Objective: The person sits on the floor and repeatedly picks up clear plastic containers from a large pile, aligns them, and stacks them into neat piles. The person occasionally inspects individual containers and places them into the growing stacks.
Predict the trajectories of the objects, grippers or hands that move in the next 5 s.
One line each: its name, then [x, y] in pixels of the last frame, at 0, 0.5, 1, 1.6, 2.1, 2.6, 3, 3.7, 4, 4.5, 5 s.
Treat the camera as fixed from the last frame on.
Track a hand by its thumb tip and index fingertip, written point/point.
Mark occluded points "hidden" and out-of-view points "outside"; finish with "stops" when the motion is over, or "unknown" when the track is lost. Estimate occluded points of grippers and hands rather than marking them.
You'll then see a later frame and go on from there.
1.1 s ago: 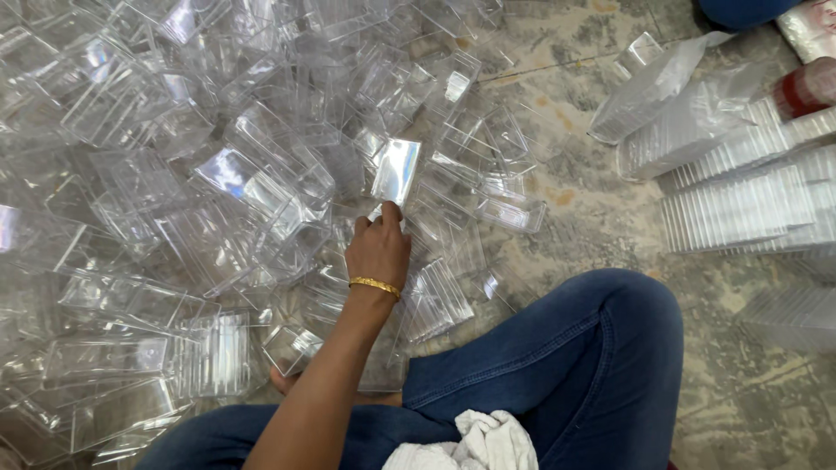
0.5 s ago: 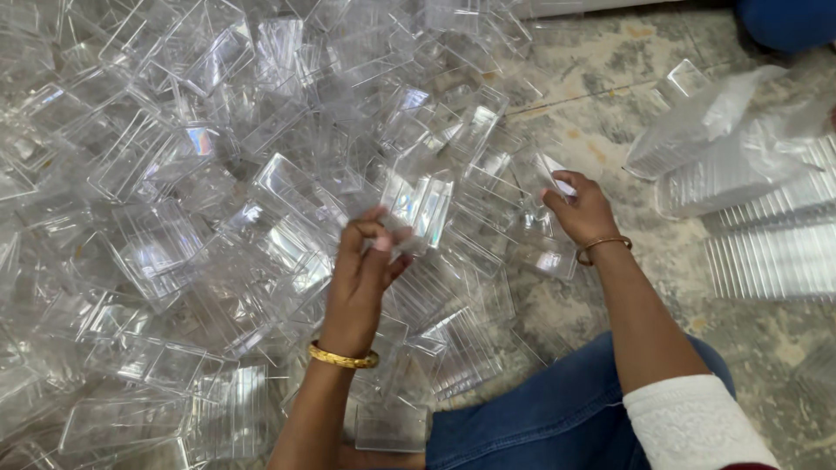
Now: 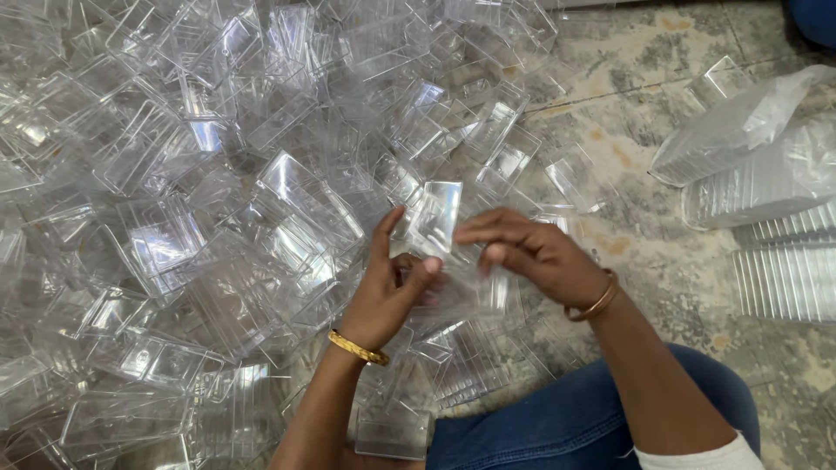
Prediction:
stack of nested clear plastic containers: [438, 277] [432, 285] [437, 291] [446, 290] [446, 284] [438, 282] [447, 295] [434, 286] [449, 297] [446, 289] [450, 308]
clear plastic container: hidden hidden hidden hidden [541, 231] [533, 224] [463, 253] hidden hidden hidden hidden
clear plastic container: [575, 183] [575, 183] [575, 183] [575, 183] [575, 183] hidden hidden [570, 195] [515, 227] hidden hidden
clear plastic container: hidden hidden hidden hidden [551, 270] [551, 270] [551, 270] [551, 270] [551, 270] [525, 248] [471, 268]
left hand: [442, 263]/[402, 205] [428, 253]/[403, 208] [438, 258]/[418, 229] [419, 241]/[405, 204] [411, 238]/[417, 231] [416, 239]/[403, 215] [434, 249]/[415, 203] [415, 236]/[405, 228] [439, 249]/[423, 209] [420, 240]/[421, 234] [434, 252]/[424, 213]
right hand: [488, 253]/[459, 238] [482, 269]/[448, 241] [490, 272]/[470, 252] [485, 242]/[468, 247] [537, 206]/[519, 207] [543, 189]/[539, 209] [498, 233]/[499, 259] [579, 171]/[579, 161] [533, 192]/[522, 191] [509, 223]/[510, 205] [493, 236]/[475, 223]

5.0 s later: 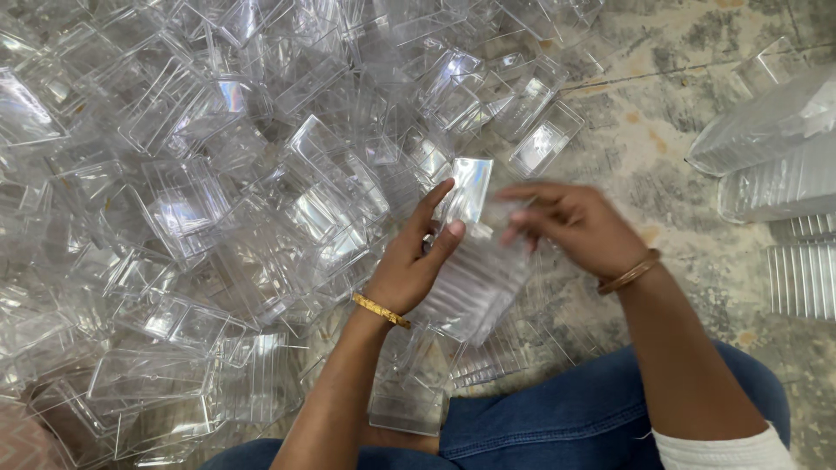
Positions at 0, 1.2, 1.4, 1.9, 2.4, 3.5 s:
stack of nested clear plastic containers: [470, 285] [461, 279] [459, 281] [452, 306] [446, 304] [456, 304]
clear plastic container: [545, 140] [542, 145] [541, 170] [491, 261] hidden hidden
left hand: [457, 227]/[447, 187] [432, 205]/[436, 207] [432, 209]/[434, 218] [442, 225]/[453, 218] [442, 224]/[445, 193] [454, 229]/[464, 205]
right hand: [518, 214]/[499, 200] [539, 167]/[540, 135] [539, 188]/[541, 173] [545, 290]/[517, 280] [559, 255]/[537, 261] [518, 256]/[495, 223]

